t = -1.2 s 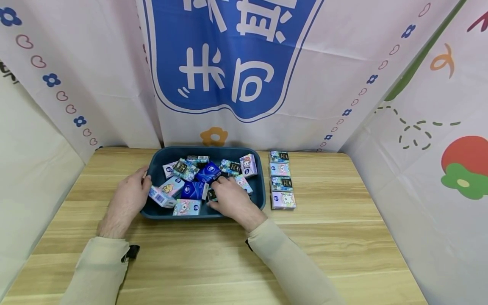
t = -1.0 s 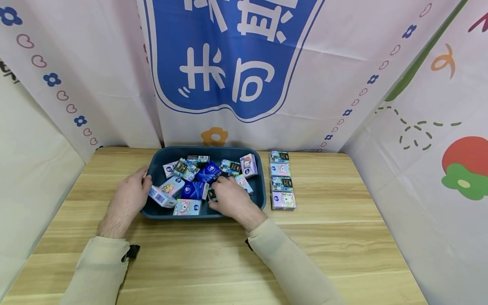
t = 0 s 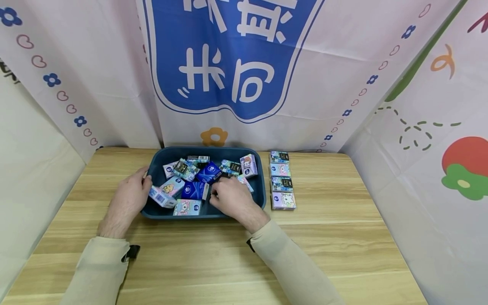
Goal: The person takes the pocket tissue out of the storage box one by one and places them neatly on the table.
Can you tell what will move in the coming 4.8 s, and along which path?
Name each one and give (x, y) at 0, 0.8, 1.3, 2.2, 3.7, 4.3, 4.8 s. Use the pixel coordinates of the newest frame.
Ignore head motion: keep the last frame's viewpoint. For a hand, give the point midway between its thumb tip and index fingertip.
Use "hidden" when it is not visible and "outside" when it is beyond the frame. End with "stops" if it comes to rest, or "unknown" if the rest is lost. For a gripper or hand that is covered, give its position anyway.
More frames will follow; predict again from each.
teal and black patterned tissue pack: (215, 194) (218, 190) (231, 176) (272, 159) (298, 152) stops
right hand: (207, 195) (209, 190) (219, 176) (260, 157) (288, 150) stops

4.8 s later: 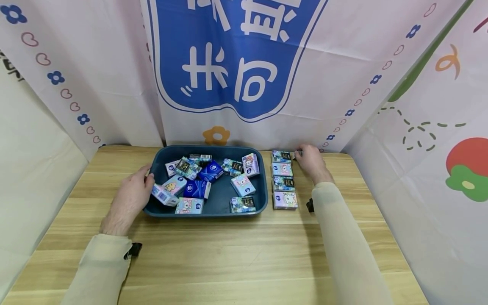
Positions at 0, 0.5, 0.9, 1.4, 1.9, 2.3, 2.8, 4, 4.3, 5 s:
right hand: (288, 152) (288, 159) (291, 163) (292, 161) (290, 160) (291, 160) (290, 161) (268, 155) (256, 158) (223, 174)

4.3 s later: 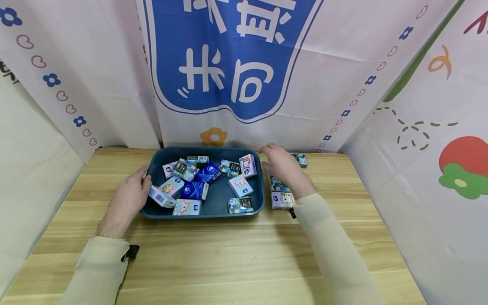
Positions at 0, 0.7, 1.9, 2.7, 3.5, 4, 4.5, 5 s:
dark blue tissue pack: (194, 191) (194, 191) (191, 191) (200, 185) (222, 172) (241, 166) (261, 163) (277, 161)
right hand: (254, 158) (221, 175) (189, 192) (196, 187) (217, 173) (237, 167) (256, 162) (272, 161)

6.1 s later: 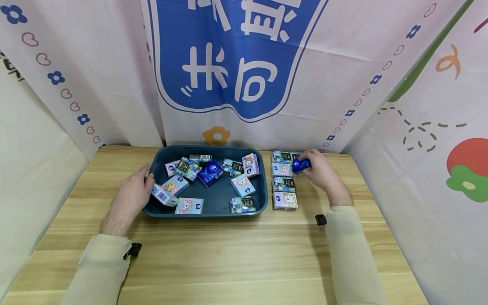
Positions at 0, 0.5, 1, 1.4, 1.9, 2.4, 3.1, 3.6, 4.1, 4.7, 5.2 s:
right hand: (296, 165) (297, 169) (298, 172) (299, 172) (300, 172) (298, 173) (293, 171) (278, 164) (253, 168) (234, 178) (229, 183)

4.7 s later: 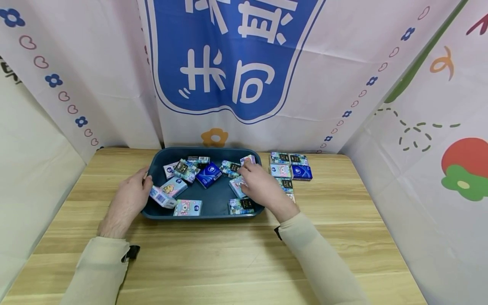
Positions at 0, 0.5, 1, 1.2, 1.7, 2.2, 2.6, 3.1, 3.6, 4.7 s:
light blue cartoon tissue pack: (238, 186) (236, 186) (235, 186) (235, 186) (234, 185) (233, 181) (235, 179) (241, 173) (256, 168) (293, 169)
right hand: (233, 179) (228, 185) (225, 185) (225, 185) (228, 184) (229, 182) (229, 179) (235, 174) (251, 168) (285, 169)

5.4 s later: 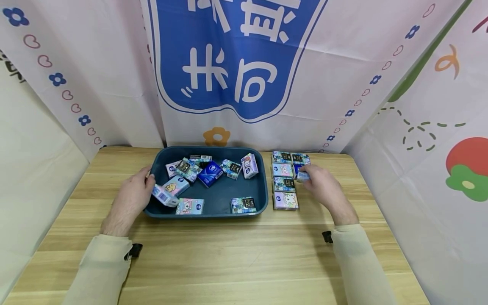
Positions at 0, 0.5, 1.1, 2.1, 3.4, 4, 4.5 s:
right hand: (295, 176) (296, 181) (298, 183) (296, 189) (268, 179) (236, 197) (231, 205)

